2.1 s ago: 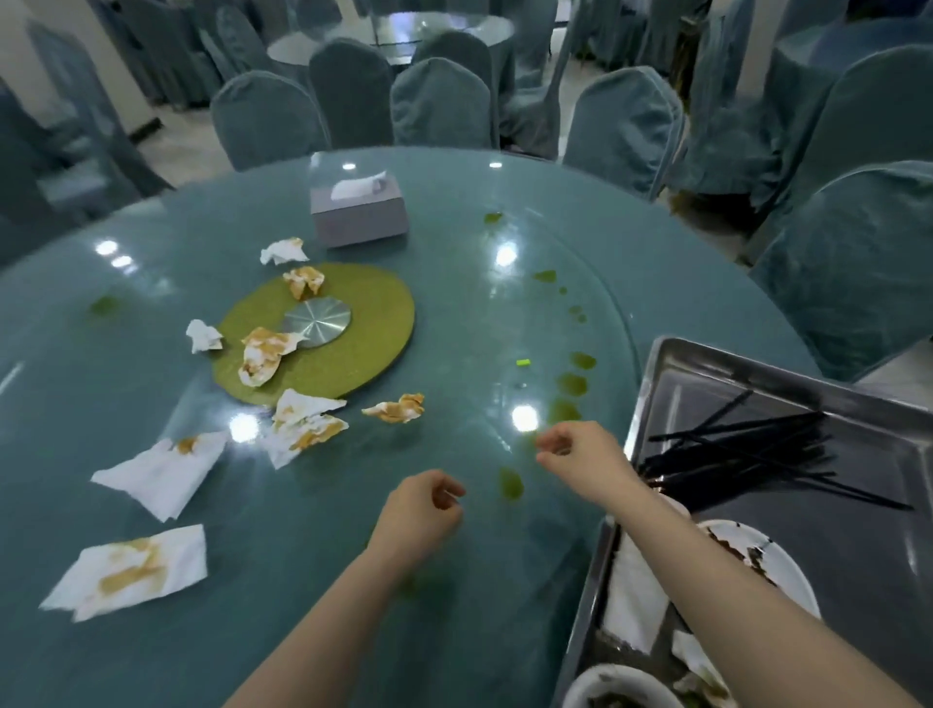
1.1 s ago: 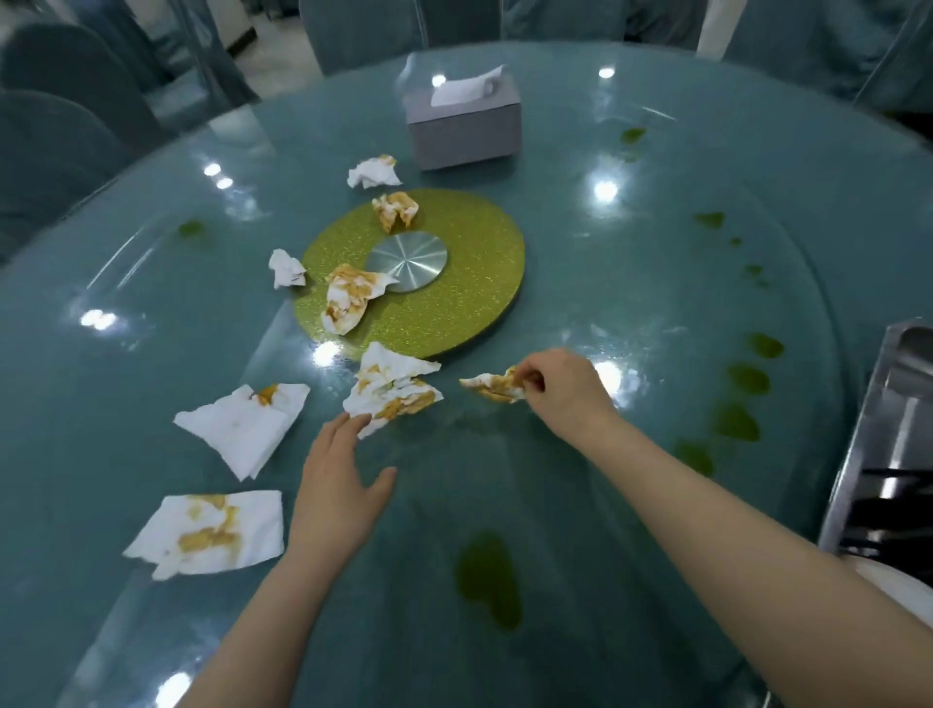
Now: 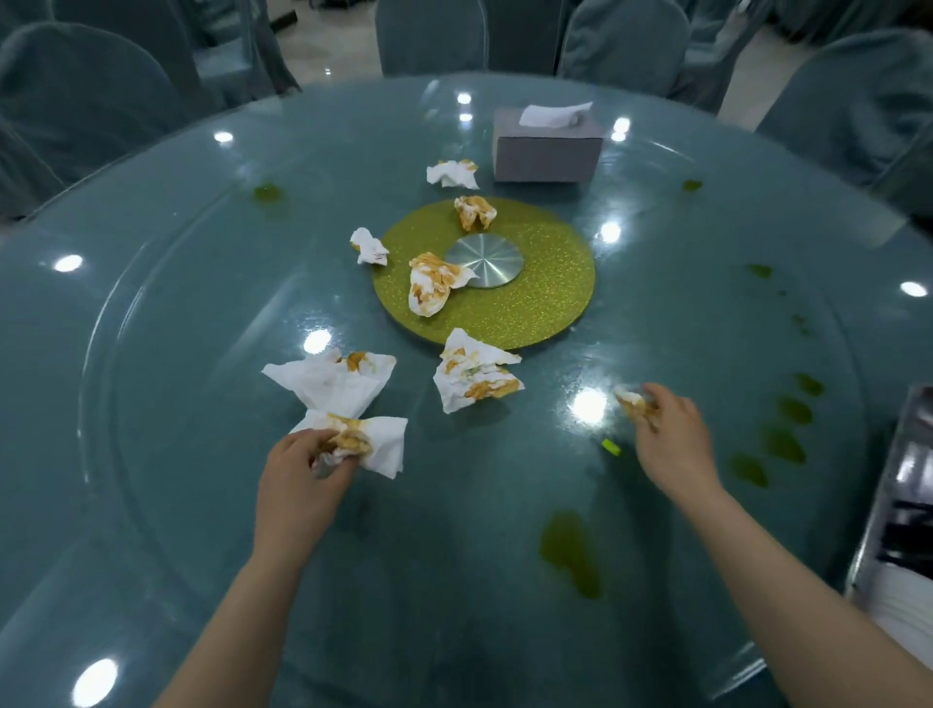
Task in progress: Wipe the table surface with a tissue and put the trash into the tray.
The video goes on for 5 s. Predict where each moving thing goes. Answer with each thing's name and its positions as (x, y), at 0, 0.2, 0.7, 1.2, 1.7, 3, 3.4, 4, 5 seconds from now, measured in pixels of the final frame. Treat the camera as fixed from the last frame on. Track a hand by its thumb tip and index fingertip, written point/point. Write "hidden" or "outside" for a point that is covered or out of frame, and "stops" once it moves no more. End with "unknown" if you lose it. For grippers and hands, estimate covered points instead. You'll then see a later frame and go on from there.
gray tissue box: (547, 146) (547, 146) (547, 146) (547, 146) (547, 146) (547, 146) (547, 146) (547, 146) (470, 140)
small twisted stained tissue: (634, 404) (610, 434) (530, 381) hidden hidden hidden hidden hidden hidden
flat tissue with brown smear: (354, 441) (392, 430) (370, 399) (361, 387) (422, 416) hidden hidden hidden hidden
white tissue with stained corner: (334, 381) (334, 381) (334, 381) (308, 373) hidden hidden hidden hidden hidden
wad of stained tissues: (474, 372) (474, 372) (474, 372) (468, 376) (442, 401) (407, 299) (347, 244) (358, 280) (421, 345)
crumpled orange-stained tissue: (434, 282) (434, 282) (434, 282) (434, 282) (434, 282) (410, 281) hidden hidden hidden
left hand: (353, 453)/(349, 442) (388, 441)/(379, 425) (359, 408)/(351, 387) (357, 409)/(340, 378) (439, 439)/(451, 414) (348, 377)/(318, 343) (343, 374)/(313, 338) (341, 374)/(314, 336) (413, 432)/(377, 396)
right hand: (637, 417)/(639, 393) (604, 452)/(607, 424) (541, 388)/(529, 381) (453, 402)/(455, 361) (453, 396)/(446, 375) (418, 299)/(416, 290) (360, 254)/(356, 234) (371, 288)/(361, 281) (433, 361)/(423, 344)

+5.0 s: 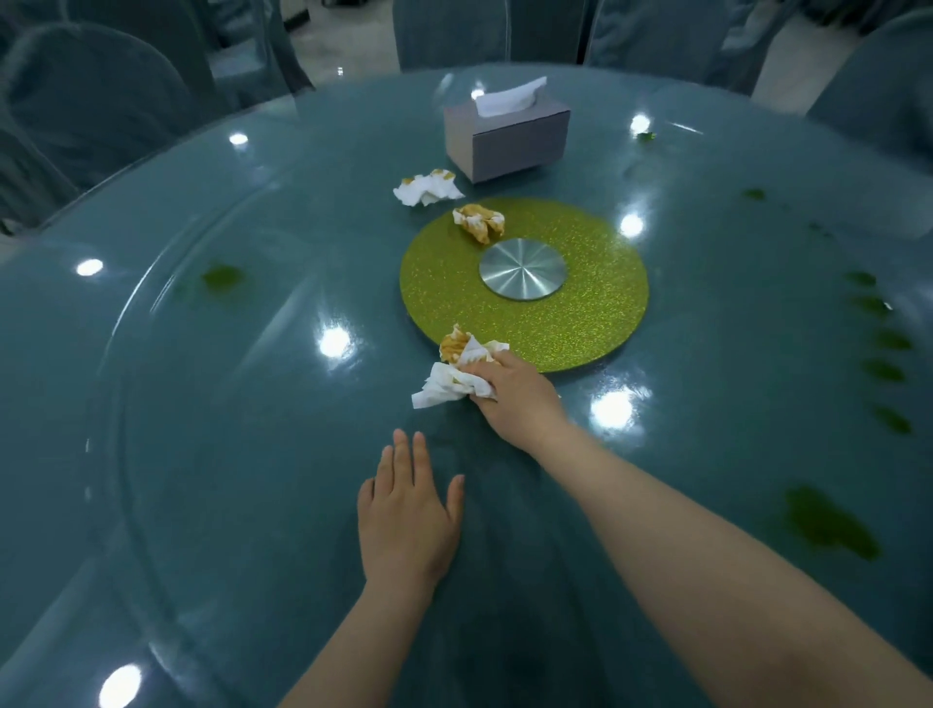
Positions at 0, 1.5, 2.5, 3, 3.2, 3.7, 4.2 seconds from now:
glass turntable with gold center: (522, 269) (540, 273) (526, 268) stops
gray tissue box: (506, 136) (354, 185) (305, 257) (298, 294) stops
wad of stained tissues: (459, 369) (803, 584) (481, 375) (414, 368) (408, 373) (423, 331) (423, 301)
lightly stained white crumpled tissue: (427, 188) (427, 188) (427, 188) (440, 374) (448, 378) hidden hidden
brown-stained tissue ball: (478, 222) (478, 222) (478, 222) (478, 222) (478, 222) (478, 222) (441, 283)
left hand: (454, 473)/(411, 428) (419, 548)/(407, 492) (324, 437)/(279, 401) (399, 468)/(308, 418) (413, 486)/(314, 426) (404, 483)/(310, 418) (383, 472)/(296, 402)
right hand: (473, 386)/(460, 367) (725, 539)/(685, 513) (484, 399)/(473, 364) (412, 402)/(423, 345) (407, 413)/(414, 364) (457, 359)/(450, 334) (446, 323)/(443, 298)

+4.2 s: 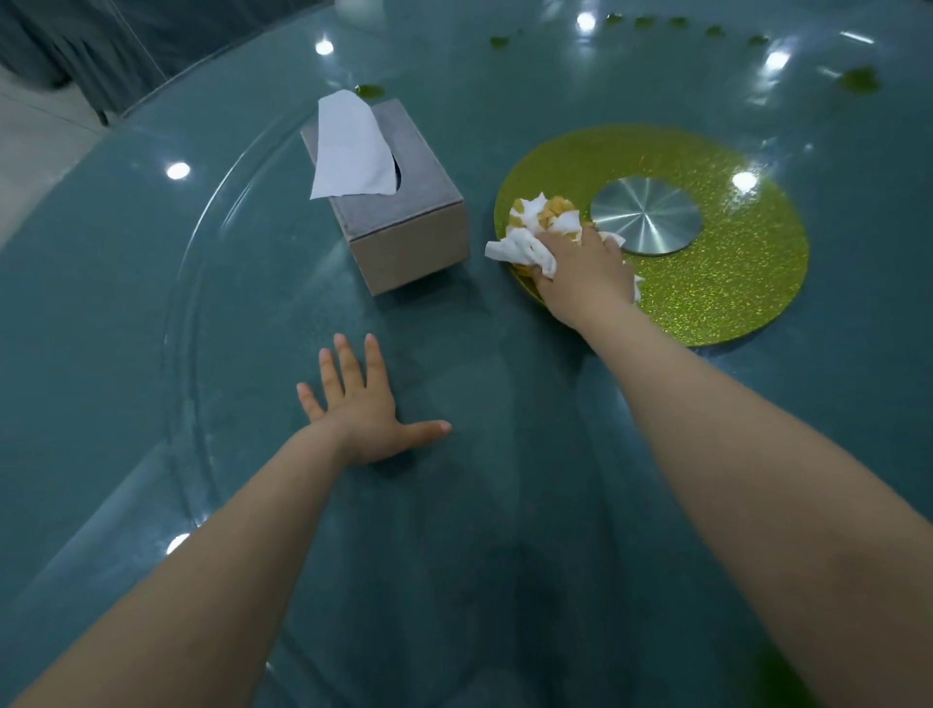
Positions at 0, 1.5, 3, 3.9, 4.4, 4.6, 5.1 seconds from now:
glass turntable with gold center: (646, 216) (707, 236) (704, 231) stops
gray tissue box: (386, 197) (555, 590) outside hidden hidden hidden hidden
clean white tissues: (351, 149) (351, 149) (351, 149) (792, 454) (899, 618) outside (748, 529)
left hand: (453, 430)/(367, 335) (639, 662)/(541, 539) (516, 663)/(440, 508) outside/(534, 565) outside/(518, 557) outside/(504, 549) outside/(476, 531)
right hand: (544, 271)/(544, 240) outside (878, 673)/(861, 574) (901, 503)/(875, 512) outside outside (842, 557)/(807, 513)

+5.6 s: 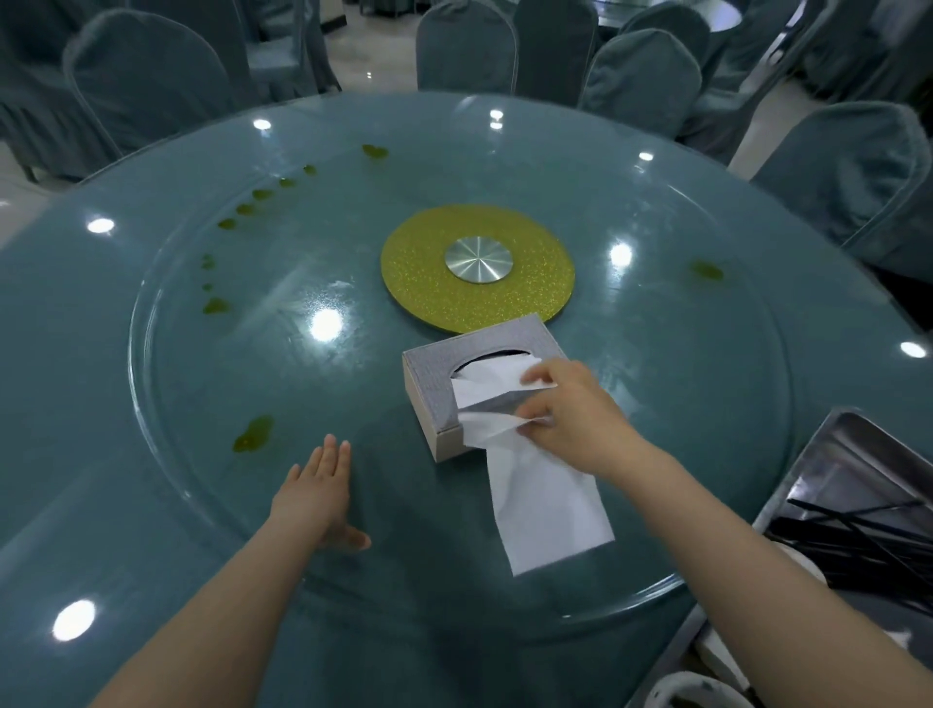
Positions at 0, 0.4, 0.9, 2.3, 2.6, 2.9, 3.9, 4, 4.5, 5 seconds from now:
glass turntable with gold center: (478, 260) (478, 260) (478, 260) (493, 263) (496, 264) (501, 266) (501, 266) (501, 266) (497, 266) (490, 262)
gray tissue box: (481, 387) (481, 387) (481, 387) (655, 361) (671, 351) (693, 333) (693, 333) (693, 333) (693, 333) (688, 297)
clean white tissues: (532, 474) (482, 419) (527, 471) (635, 507) (631, 503) (584, 513) (544, 506) (541, 508) (569, 499) (646, 467)
left hand: (371, 534)/(341, 432) (370, 532)/(339, 430) (407, 542)/(361, 443) (406, 491)/(402, 445) (437, 516)/(434, 459) (458, 522)/(461, 463) (501, 528)/(501, 471) (503, 526)/(501, 474) (457, 483)/(454, 447) (385, 452)/(393, 412)
right hand: (521, 428)/(515, 426) (515, 392)/(491, 381) (547, 490)/(532, 457) (599, 509)/(602, 478) (633, 502)/(611, 469) (550, 515)/(541, 470) (562, 541)/(542, 502) (558, 547)/(538, 511) (588, 530)/(568, 503) (664, 493)/(650, 468)

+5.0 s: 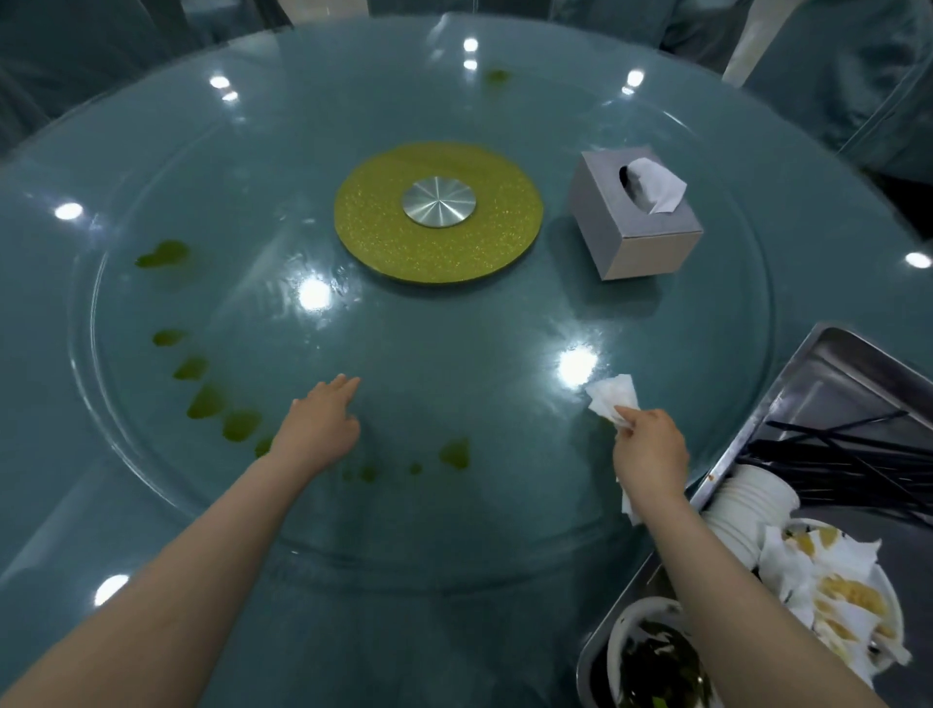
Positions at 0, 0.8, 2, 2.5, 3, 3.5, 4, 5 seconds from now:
glass turntable with gold center: (439, 201) (443, 202) (444, 203) (443, 203) (440, 203) (440, 204) (438, 204) (413, 203)
gray tissue box: (634, 213) (635, 187) (613, 149) (613, 151) (583, 132) (557, 119) (540, 114) (452, 125)
clean white tissues: (615, 404) (480, 438) (506, 449) (505, 447) (577, 421) (543, 411) (525, 415) (333, 398)
left hand: (346, 414)/(353, 372) (393, 407)/(394, 363) (481, 400)/(490, 368) (429, 393)/(442, 362) (389, 399)/(403, 363) (378, 401)/(371, 358) (321, 412)/(318, 373) (269, 428)/(293, 375)
right hand: (635, 428)/(622, 405) (499, 473)/(476, 442) (522, 492)/(503, 448) (516, 475)/(497, 455) (605, 460)/(579, 429) (561, 455)/(544, 415) (542, 466)/(526, 418) (360, 423)/(338, 371)

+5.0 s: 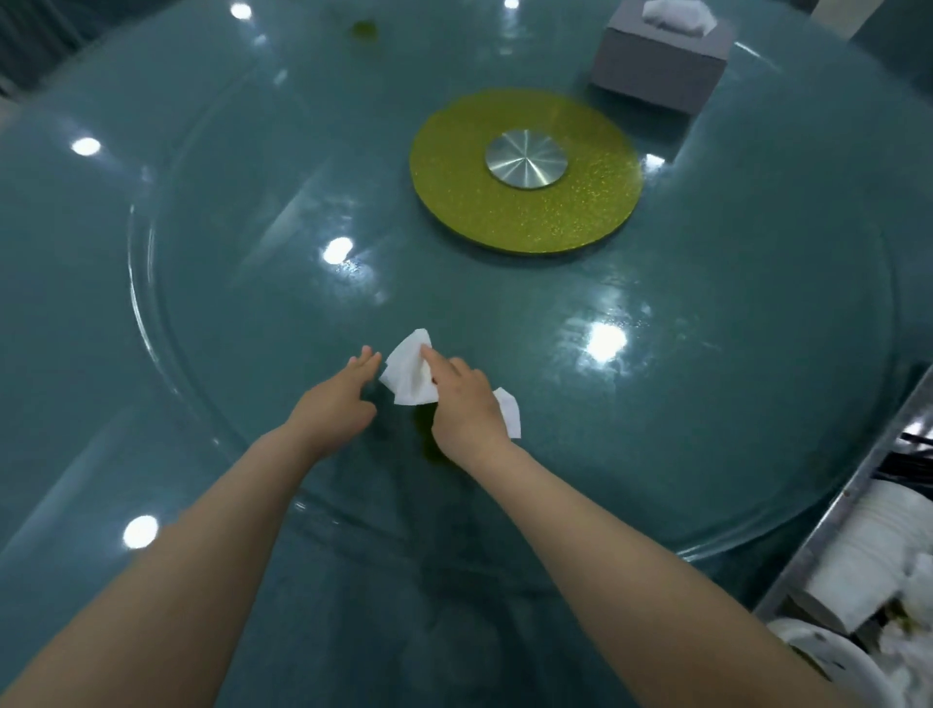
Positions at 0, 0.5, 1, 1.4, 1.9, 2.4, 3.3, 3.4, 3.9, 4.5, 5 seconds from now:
glass turntable with gold center: (526, 159) (526, 159) (526, 159) (521, 160) (517, 162) (522, 163) (524, 166) (524, 167) (523, 163) (509, 155) (506, 157)
gray tissue box: (662, 57) (662, 57) (662, 57) (662, 57) (693, 96) (758, 127) (829, 191) (831, 194) (808, 222) (700, 229) (680, 280)
clean white tissues: (423, 377) (463, 466) (613, 488) (635, 442) (660, 419) (512, 491) (617, 530) (608, 531) (517, 518) (468, 295) (391, 439)
left hand: (354, 405)/(376, 348) (349, 398)/(370, 347) (359, 388)/(366, 344) (328, 364)/(336, 325) (397, 385)/(386, 335) (445, 477)/(436, 418) (402, 515)/(398, 461) (413, 519)/(410, 462) (382, 494)/(373, 440) (334, 456)/(320, 404) (323, 482)/(309, 430)
right hand: (452, 406)/(428, 346) (455, 479)/(419, 478) (623, 493)/(577, 497) (656, 447)/(624, 428) (698, 441)/(671, 410) (541, 505)/(515, 474) (651, 541)/(619, 517) (634, 539)/(610, 518) (542, 530)/(511, 510) (503, 305)/(486, 294) (419, 443)/(382, 430)

